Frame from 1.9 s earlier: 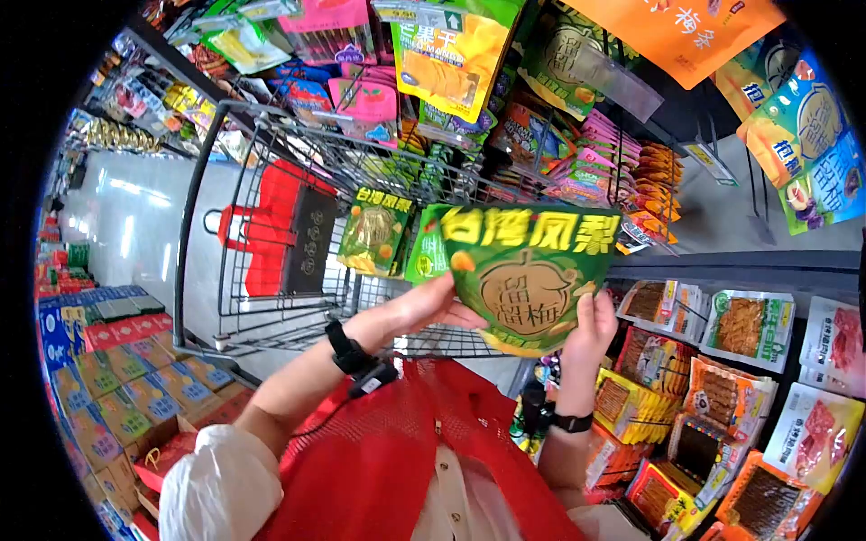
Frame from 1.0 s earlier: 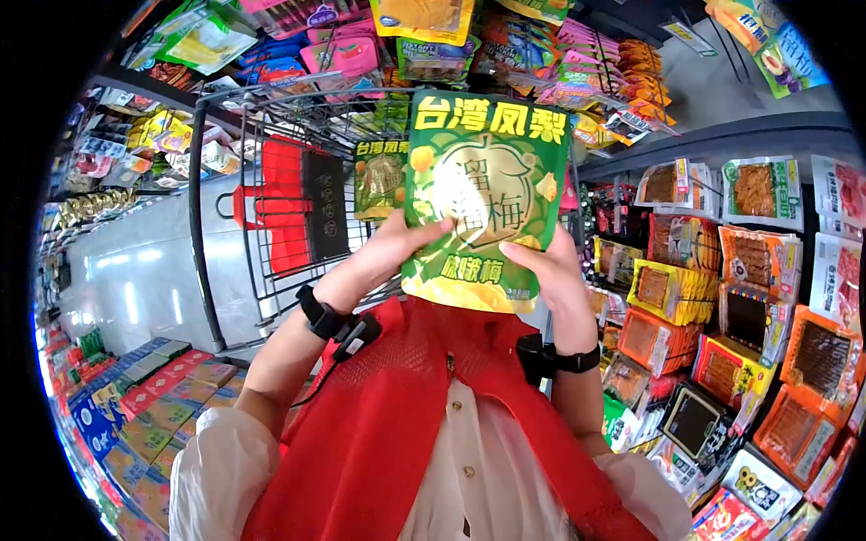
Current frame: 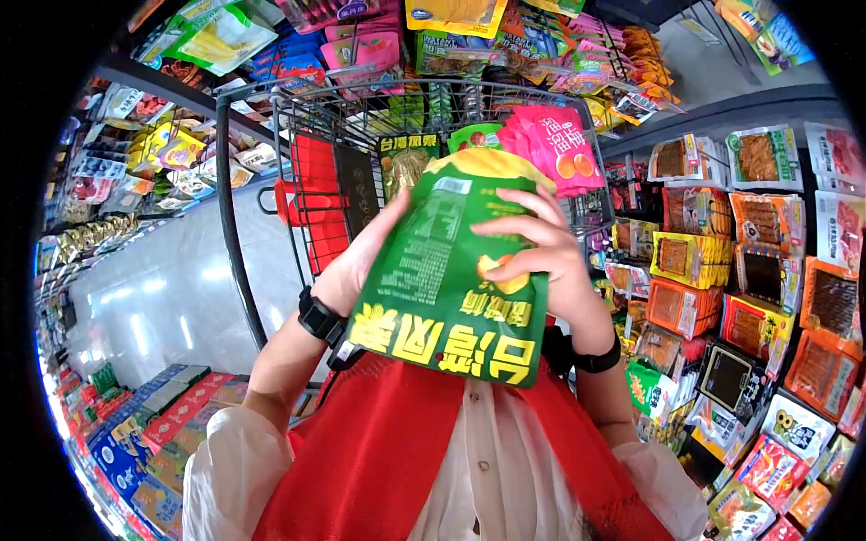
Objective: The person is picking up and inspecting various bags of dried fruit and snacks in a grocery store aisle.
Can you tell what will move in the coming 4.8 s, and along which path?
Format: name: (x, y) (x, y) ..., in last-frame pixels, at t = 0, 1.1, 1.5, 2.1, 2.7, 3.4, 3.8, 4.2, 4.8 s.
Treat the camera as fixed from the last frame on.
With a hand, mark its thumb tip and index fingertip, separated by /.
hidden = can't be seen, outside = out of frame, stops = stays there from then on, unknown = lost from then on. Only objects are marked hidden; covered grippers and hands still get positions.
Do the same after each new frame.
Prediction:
green pineapple plum snack bag: (457, 264) (408, 179) stops
green pineapple plum snack bag: outside outside outside outside outside outside outside outside (565, 40)
left hand: (417, 202)/(454, 211) (402, 203)/(400, 186) (407, 205)/(404, 185) (414, 192)/(405, 169) (607, 39)/(596, 12) outside outside outside (654, 39)/(641, 32)
right hand: (500, 267)/(500, 265) (428, 199)/(436, 186) (437, 194)/(444, 183) (459, 172)/(471, 159) (678, 190)/(664, 188) (718, 125)/(705, 123) (682, 32)/(675, 24) outside (684, 18)/(672, 17)

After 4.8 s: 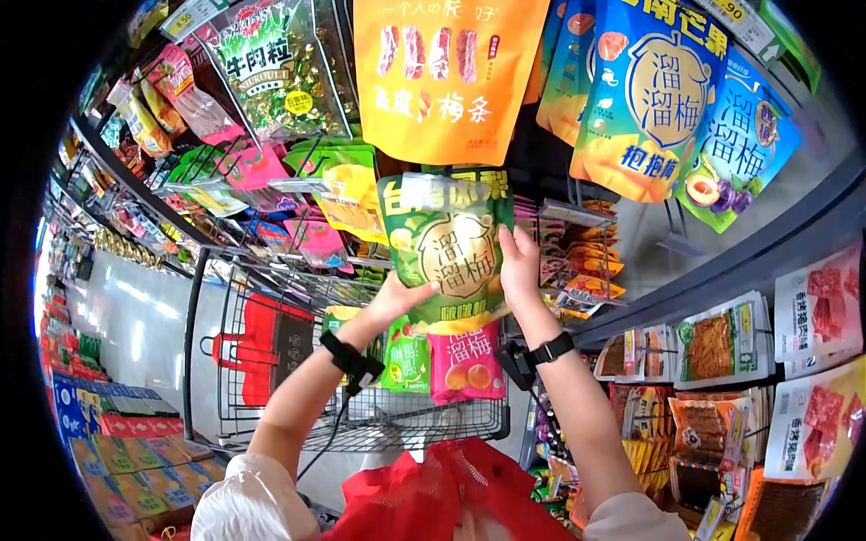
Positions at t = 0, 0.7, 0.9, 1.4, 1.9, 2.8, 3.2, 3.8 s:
green pineapple plum snack bag: (449, 250) (394, 312) (350, 359) (234, 409) (203, 419) stops
left hand: (435, 277)/(436, 265) (372, 348)/(379, 339) (333, 387)/(341, 379) (236, 411)/(245, 399) (214, 411)/(222, 399) (213, 405)/(222, 396) stops
right hand: (503, 223)/(494, 225) (460, 311)/(455, 303) (395, 388)/(402, 371) (259, 421)/(271, 405) (225, 417)/(233, 400) (231, 424)/(239, 410) stops

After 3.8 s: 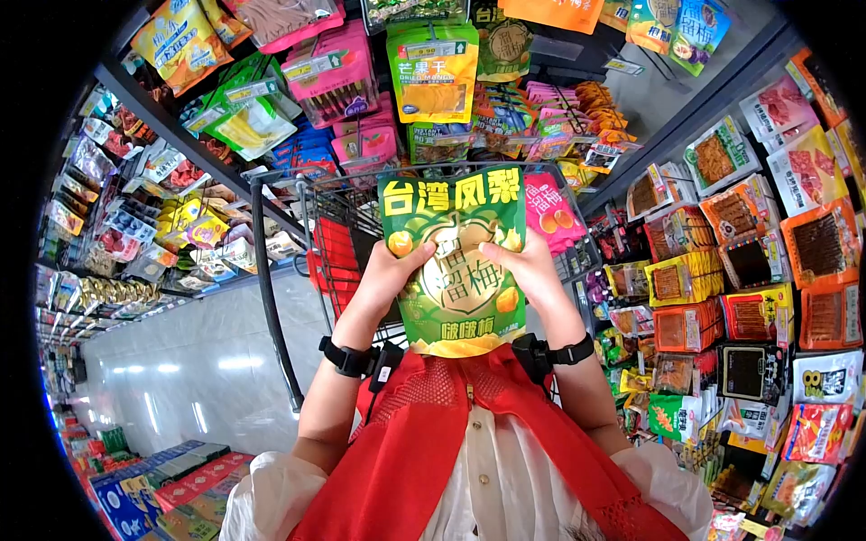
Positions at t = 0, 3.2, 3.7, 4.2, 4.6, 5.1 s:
green pineapple plum snack bag: (455, 261) hidden (456, 261) (432, 230) (442, 199) (452, 206)

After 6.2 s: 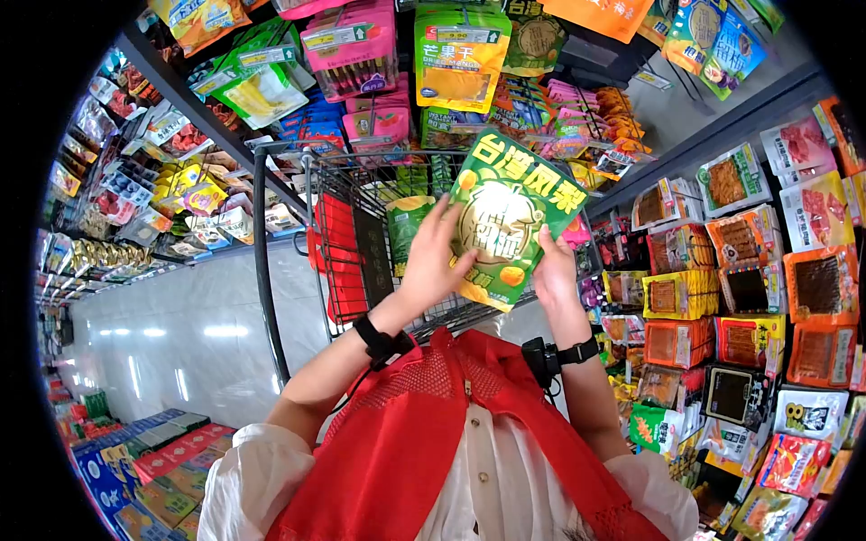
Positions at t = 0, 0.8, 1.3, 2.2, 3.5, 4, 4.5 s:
green pineapple plum snack bag: (506, 219) (432, 231) (421, 234) (412, 230) stops
green pineapple plum snack bag: (536, 41) (536, 41) (536, 41) (536, 41) (611, 114) (584, 191) (530, 270)
left hand: (470, 247)/(458, 202) (414, 236)/(413, 234) (418, 257)/(419, 257) (523, 113)/(522, 113) (609, 92)/(608, 88) (589, 209)/(581, 204) (513, 300)/(510, 281)
right hand: (547, 222)/(536, 214) (456, 229)/(460, 225) (444, 239)/(447, 231) (573, 82)/(577, 77) (647, 145)/(637, 142) (610, 207)/(605, 197) (562, 264)/(565, 247)

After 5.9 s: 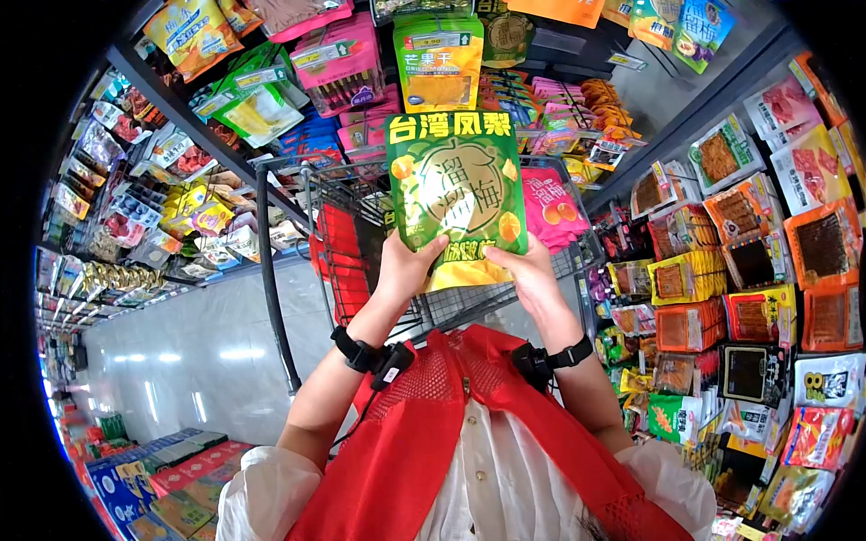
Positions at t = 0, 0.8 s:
green pineapple plum snack bag: (456, 199) (432, 164)
left hand: (439, 236)/(432, 218) (438, 198)/(445, 190)
right hand: (486, 249)/(491, 223) (493, 224)/(501, 184)

